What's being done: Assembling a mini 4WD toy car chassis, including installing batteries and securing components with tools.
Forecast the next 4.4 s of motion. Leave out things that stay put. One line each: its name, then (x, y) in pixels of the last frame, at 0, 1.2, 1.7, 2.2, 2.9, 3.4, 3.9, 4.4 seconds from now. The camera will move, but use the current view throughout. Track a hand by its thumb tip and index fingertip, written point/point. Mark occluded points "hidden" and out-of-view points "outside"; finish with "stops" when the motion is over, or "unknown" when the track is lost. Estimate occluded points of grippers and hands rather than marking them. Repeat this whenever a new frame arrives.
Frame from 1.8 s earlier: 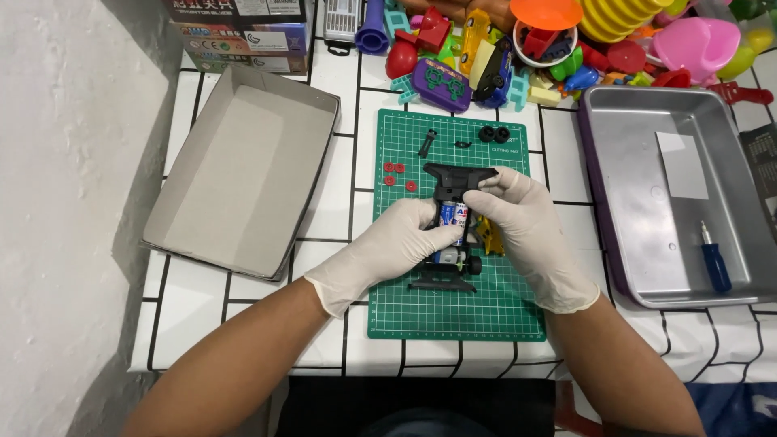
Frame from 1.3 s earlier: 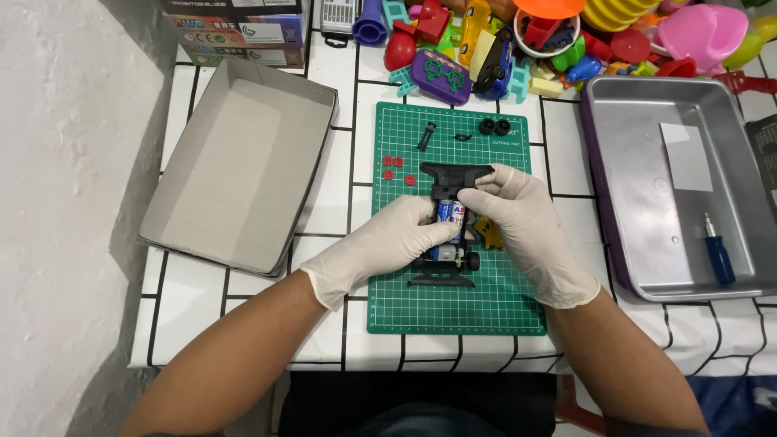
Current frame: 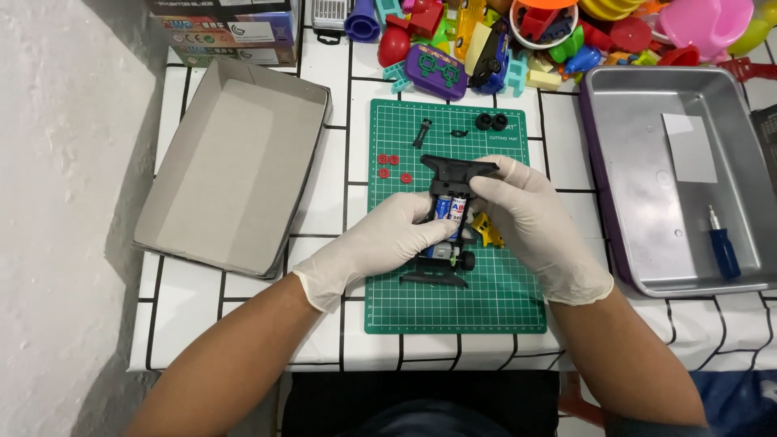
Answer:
black toy car chassis: (447, 221) (447, 222) (442, 209) (447, 214) (449, 216) (449, 215) (439, 201) (440, 202)
blue AA battery: (441, 215) (442, 216) (436, 200) (438, 211) (440, 210) (441, 211) (430, 194) (435, 196)
blue and white AA battery with red lettering: (455, 216) (457, 217) (451, 200) (455, 209) (458, 209) (458, 209) (447, 192) (456, 190)
left hand: (455, 228)/(465, 229) (469, 233)/(478, 233) (461, 215)/(469, 211) (468, 220)/(474, 213) (473, 224)/(480, 216) (472, 222)/(479, 212) (460, 202)/(461, 195) (456, 194)/(463, 183)
right hand: (470, 185)/(463, 174) (462, 183)/(457, 203) (475, 171)/(480, 149) (472, 181)/(457, 179) (480, 177)/(463, 187) (478, 176)/(461, 186) (487, 174)/(495, 150) (456, 194)/(469, 180)

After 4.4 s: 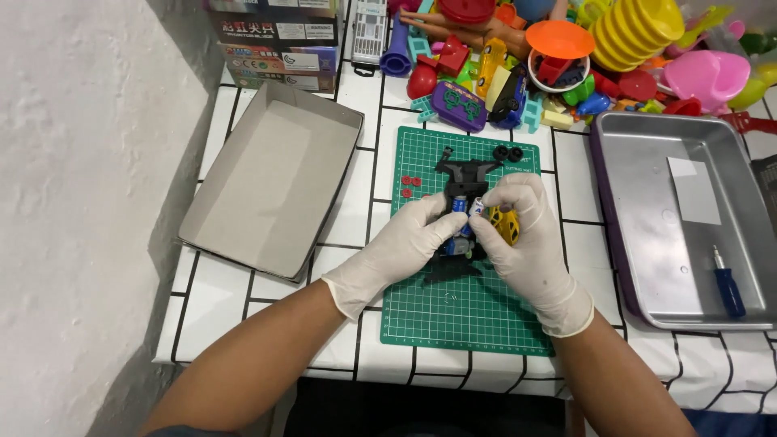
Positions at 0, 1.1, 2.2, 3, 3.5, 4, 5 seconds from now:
black toy car chassis: (460, 221) (468, 216) (465, 209) (456, 206) (470, 218) (471, 223) (451, 198)
blue AA battery: (459, 212) (469, 214) (696, 262) (692, 254) stops
blue and white AA battery with red lettering: (476, 210) (503, 221) hidden (712, 261) stops
left hand: (476, 214)/(481, 205) (474, 208)/(480, 189) (454, 202)/(467, 185) (450, 195)/(459, 181) (473, 211)/(480, 195) (478, 213)/(478, 200) (441, 190)/(442, 178)
right hand: (475, 215)/(488, 203) (462, 222)/(469, 213) (704, 276)/(700, 274) (489, 211)/(488, 179) (479, 205)/(491, 167) (487, 201)/(493, 170) (498, 201)/(493, 182)

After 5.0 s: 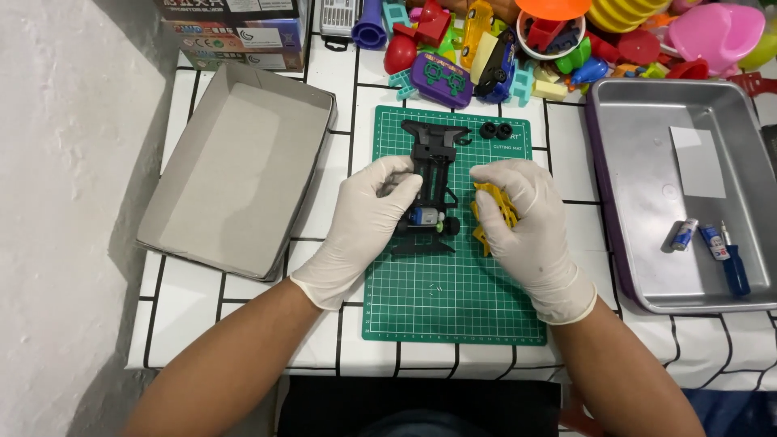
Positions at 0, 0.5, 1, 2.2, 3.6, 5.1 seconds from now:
black toy car chassis: (429, 189) (436, 193) (438, 207) (438, 213) (435, 222) (435, 222)
black toy wheel: (488, 130) (488, 130) (488, 130) (488, 130) (488, 130) (509, 131)
left hand: (418, 180)/(420, 166) (429, 185)/(425, 168) (434, 196)/(425, 185) (390, 224)/(376, 234) (380, 228)/(371, 236) (510, 122)/(511, 104)
right hand: (481, 190)/(474, 169) (460, 203)/(460, 183) (462, 212)/(459, 201) (463, 217)/(463, 210) (479, 203)/(475, 195) (528, 126)/(530, 118)

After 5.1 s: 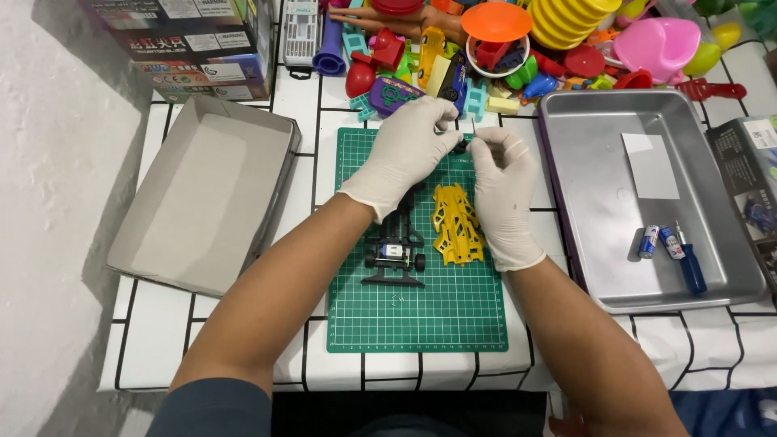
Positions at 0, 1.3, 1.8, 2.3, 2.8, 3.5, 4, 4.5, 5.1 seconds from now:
black toy wheel: (459, 144) (393, 182) (395, 181) (388, 202) (386, 207) (393, 215) (387, 194) (450, 167) (465, 165)
thin metal axle: hidden (405, 190) (408, 186) (408, 208) (405, 211) (410, 219) (404, 194) (437, 173) (449, 171)
left hand: (455, 136)/(457, 120) (391, 188)/(394, 176) (391, 189)/(394, 176) (386, 209)/(385, 181) (384, 212)/(382, 184) (394, 219)/(394, 194) (390, 205)/(380, 173) (383, 213)/(362, 219) (374, 219)/(358, 229)
right hand: (471, 139)/(472, 131) (417, 193)/(407, 185) (420, 192)/(411, 184) (422, 207)/(412, 204) (416, 210)/(406, 210) (418, 219)/(410, 220) (418, 208)/(413, 169) (442, 172)/(452, 165) (455, 167)/(458, 149)

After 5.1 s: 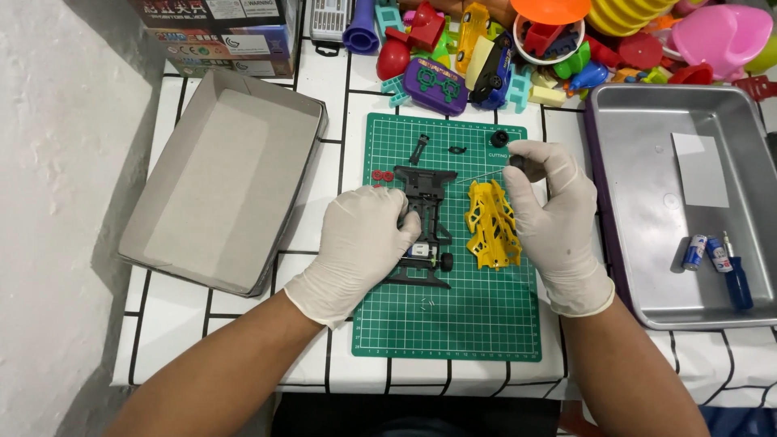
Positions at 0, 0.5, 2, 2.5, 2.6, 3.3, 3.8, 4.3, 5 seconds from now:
black toy car chassis: (422, 226) (425, 213) (434, 214) (431, 213) (432, 212) (537, 164) (553, 155) (550, 158) (477, 204)
black toy wheel: (518, 164) (510, 174) (470, 183) (462, 182) (463, 180) (582, 136) (600, 130) (599, 130) (512, 162)
black toy wheel: (499, 138) (499, 138) (499, 138) (499, 138) (499, 138) (499, 138) (506, 137) (480, 149) (428, 171)
left hand: (410, 217)/(392, 227) (412, 205)/(398, 217) (422, 209)/(410, 214) (420, 206)/(410, 212) (422, 204)/(412, 212) (448, 181)/(454, 163) (496, 147)/(494, 132) (493, 141)/(502, 126) (434, 188)/(437, 149)
right hand: (508, 166)/(513, 147) (494, 175)/(505, 160) (462, 191)/(473, 171) (458, 196)/(470, 169) (459, 196)/(471, 170) (551, 141)/(586, 125) (572, 133)/(607, 119) (568, 135)/(606, 121) (487, 179)/(515, 152)

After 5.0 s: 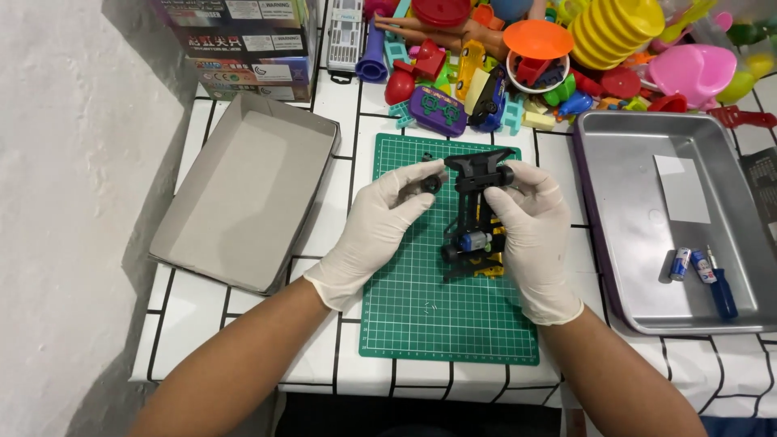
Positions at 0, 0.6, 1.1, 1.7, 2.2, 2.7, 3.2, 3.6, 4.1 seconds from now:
black toy car chassis: (475, 214) (466, 216) (460, 217) (461, 216) (459, 217) (454, 215) stops
black toy wheel: (505, 176) (494, 181) (490, 185) (494, 184) (490, 186) (485, 185) stops
black toy wheel: (431, 183) (428, 196) (424, 200) (428, 194) (426, 195) (423, 194) (427, 195) (423, 187) (421, 188)
left hand: (437, 198)/(439, 164) (442, 213)/(432, 175) (440, 215)/(428, 183) (437, 210)/(429, 180) (438, 211)/(429, 181) (439, 207)/(427, 183) (440, 209)/(427, 187) (442, 198)/(433, 176) (443, 200)/(434, 172)
right hand: (484, 190)/(508, 167) (476, 199)/(498, 174) (473, 202)/(495, 178) (476, 199)/(497, 176) (472, 202)/(494, 177) (468, 200)/(486, 177) (467, 200)/(485, 174) (466, 201)/(489, 177) (464, 199)/(483, 182)

